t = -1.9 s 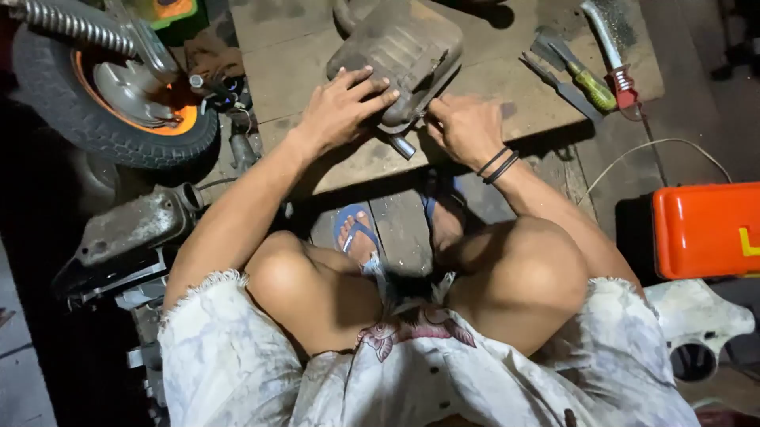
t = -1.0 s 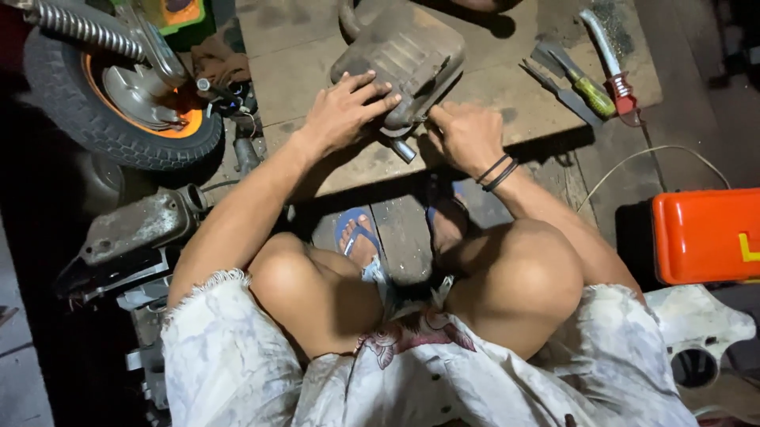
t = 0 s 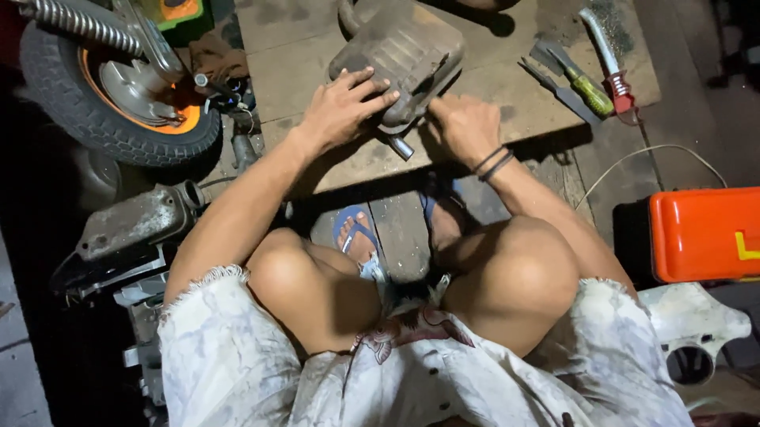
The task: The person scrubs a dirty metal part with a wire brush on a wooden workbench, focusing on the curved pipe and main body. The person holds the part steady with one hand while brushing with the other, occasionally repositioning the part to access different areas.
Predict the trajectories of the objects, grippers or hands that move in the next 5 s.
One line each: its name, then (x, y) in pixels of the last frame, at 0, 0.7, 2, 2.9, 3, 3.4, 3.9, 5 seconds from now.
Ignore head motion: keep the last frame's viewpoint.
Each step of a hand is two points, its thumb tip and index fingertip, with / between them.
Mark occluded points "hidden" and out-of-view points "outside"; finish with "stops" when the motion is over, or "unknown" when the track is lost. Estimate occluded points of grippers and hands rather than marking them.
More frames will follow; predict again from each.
small wire brush: (423, 119) (425, 114) (420, 117) (420, 118) (433, 108) (430, 113) (459, 76) (428, 111)
right hand: (422, 115)/(435, 110) (429, 110)/(443, 111) (422, 118)/(439, 120) (426, 121)/(435, 115) (438, 107)/(450, 105) (434, 113)/(447, 113) (460, 75)/(477, 80) (430, 109)/(440, 94)

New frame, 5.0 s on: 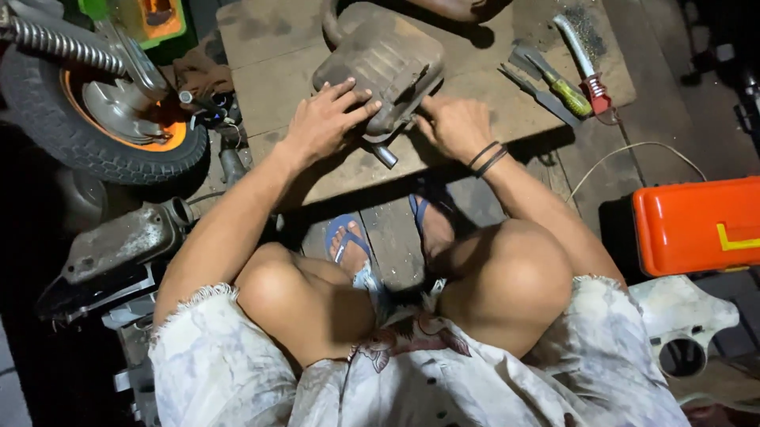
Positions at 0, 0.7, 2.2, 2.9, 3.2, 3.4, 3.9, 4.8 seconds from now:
rusty metal muffler with curved pipe: (380, 65) (378, 65) (378, 63) (378, 61) (377, 63) (379, 62) (384, 67) (394, 74)
small wire brush: (413, 120) (436, 90) (406, 110) (429, 91) (440, 78) (470, 41) (473, 2) (475, 45)
left hand: (345, 122)/(378, 102) (341, 119)/(377, 103) (348, 117)/(374, 98) (357, 130)/(371, 103) (357, 129)/(371, 104) (348, 117)/(373, 99) (394, 145)/(400, 96) (364, 128)/(351, 83)
right hand: (416, 118)/(424, 104) (436, 89)/(450, 100) (413, 106)/(432, 117) (435, 94)/(442, 90) (438, 79)/(446, 77) (479, 39)/(496, 49) (483, 7)/(500, 18) (480, 49)/(489, 51)

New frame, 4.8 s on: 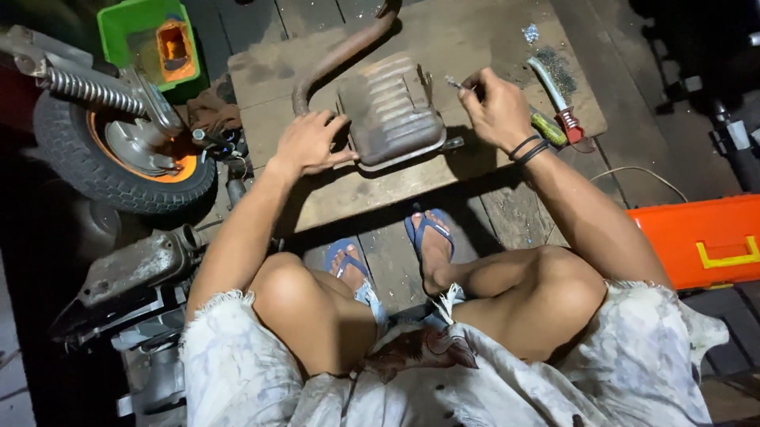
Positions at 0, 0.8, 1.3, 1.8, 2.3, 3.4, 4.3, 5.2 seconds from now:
rusty metal muffler with curved pipe: (386, 109) (400, 100) stops
small wire brush: (457, 84) (446, 106) (436, 76) (430, 85) (431, 69) (424, 93) stops
left hand: (359, 157)/(347, 117) (369, 178)/(364, 140) (365, 177)/(360, 162) (370, 184)/(362, 164) (375, 185)/(358, 165) stops
right hand: (462, 88)/(470, 90) (453, 101)/(455, 104) (435, 75)/(449, 73) (439, 89)/(426, 86) (443, 71)/(434, 71) (441, 95)/(428, 98) (441, 103)/(430, 99) (439, 96)/(424, 88)

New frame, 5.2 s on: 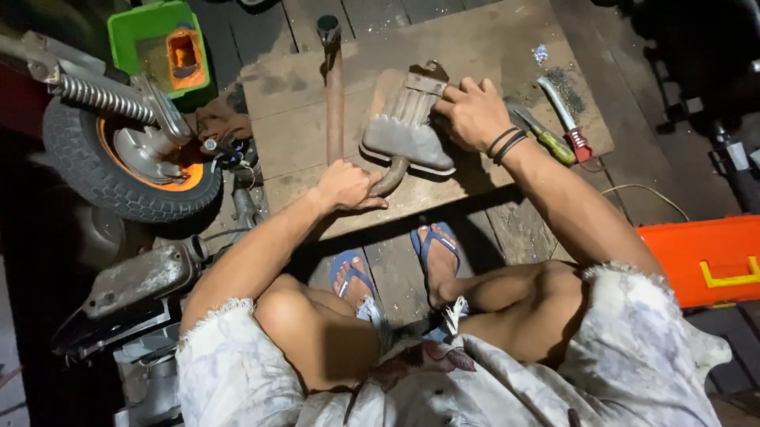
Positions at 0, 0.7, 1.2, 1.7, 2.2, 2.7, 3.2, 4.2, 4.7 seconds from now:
small wire brush: (436, 109) (443, 97) (434, 112) (440, 101) (440, 97) (434, 110) (432, 113) (443, 95) (444, 105)
right hand: (452, 116)/(436, 107) (459, 101)/(444, 91) (444, 124)/(438, 111) (453, 109)/(442, 100) (453, 102)/(441, 93) (449, 115)/(432, 113) (442, 123)/(429, 116) (463, 106)/(443, 97) (447, 106)/(452, 94)

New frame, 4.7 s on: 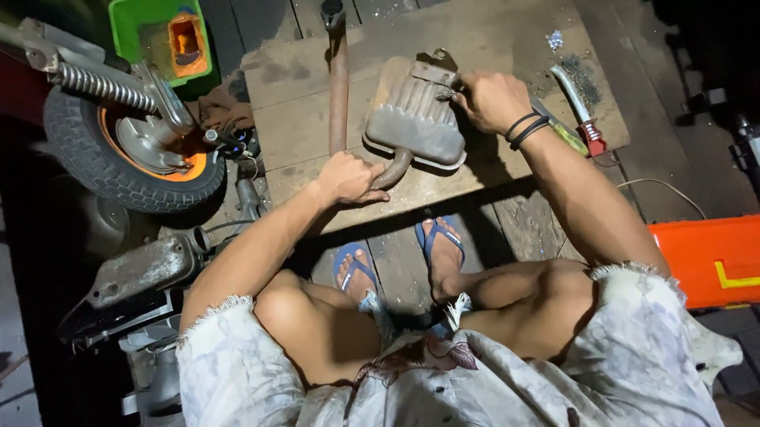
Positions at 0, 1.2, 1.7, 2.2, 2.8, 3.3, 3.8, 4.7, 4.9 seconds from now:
small wire brush: (451, 95) (446, 115) (453, 84) (452, 89) (450, 90) (447, 100) (441, 121) (455, 122) (466, 93)
right hand: (454, 95)/(461, 83) (462, 114)/(466, 118) (462, 82)/(461, 78) (457, 95)/(455, 85) (458, 89)/(450, 80) (464, 100)/(451, 95) (449, 131)/(445, 122) (461, 127)/(459, 117) (465, 93)/(477, 96)

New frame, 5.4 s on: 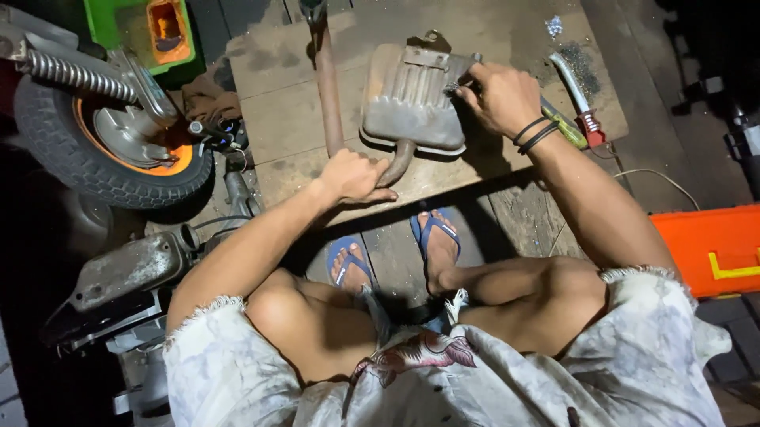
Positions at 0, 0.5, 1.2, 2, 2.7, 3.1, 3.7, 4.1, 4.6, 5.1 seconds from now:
rusty metal muffler with curved pipe: (416, 97) (410, 95) (413, 94) (402, 93) stops
small wire brush: (457, 89) (437, 61) (430, 101) (430, 73) (428, 68) (432, 64) (419, 100) (419, 96) (430, 67) (427, 66)
left hand: (396, 197)/(378, 167) (398, 192)/(393, 157) (398, 195)/(390, 160) (373, 182)/(356, 160) (381, 175)/(368, 152) (382, 177)/(371, 149) (381, 177)/(368, 153) stops
right hand: (459, 89)/(477, 83) (441, 58)/(446, 60) (431, 113)/(434, 99) (429, 71)/(443, 62) (423, 67)/(445, 70) (448, 51)/(443, 62) (422, 98)/(422, 87) (417, 98)/(428, 94) (439, 73)/(452, 84) (440, 59)/(449, 68)

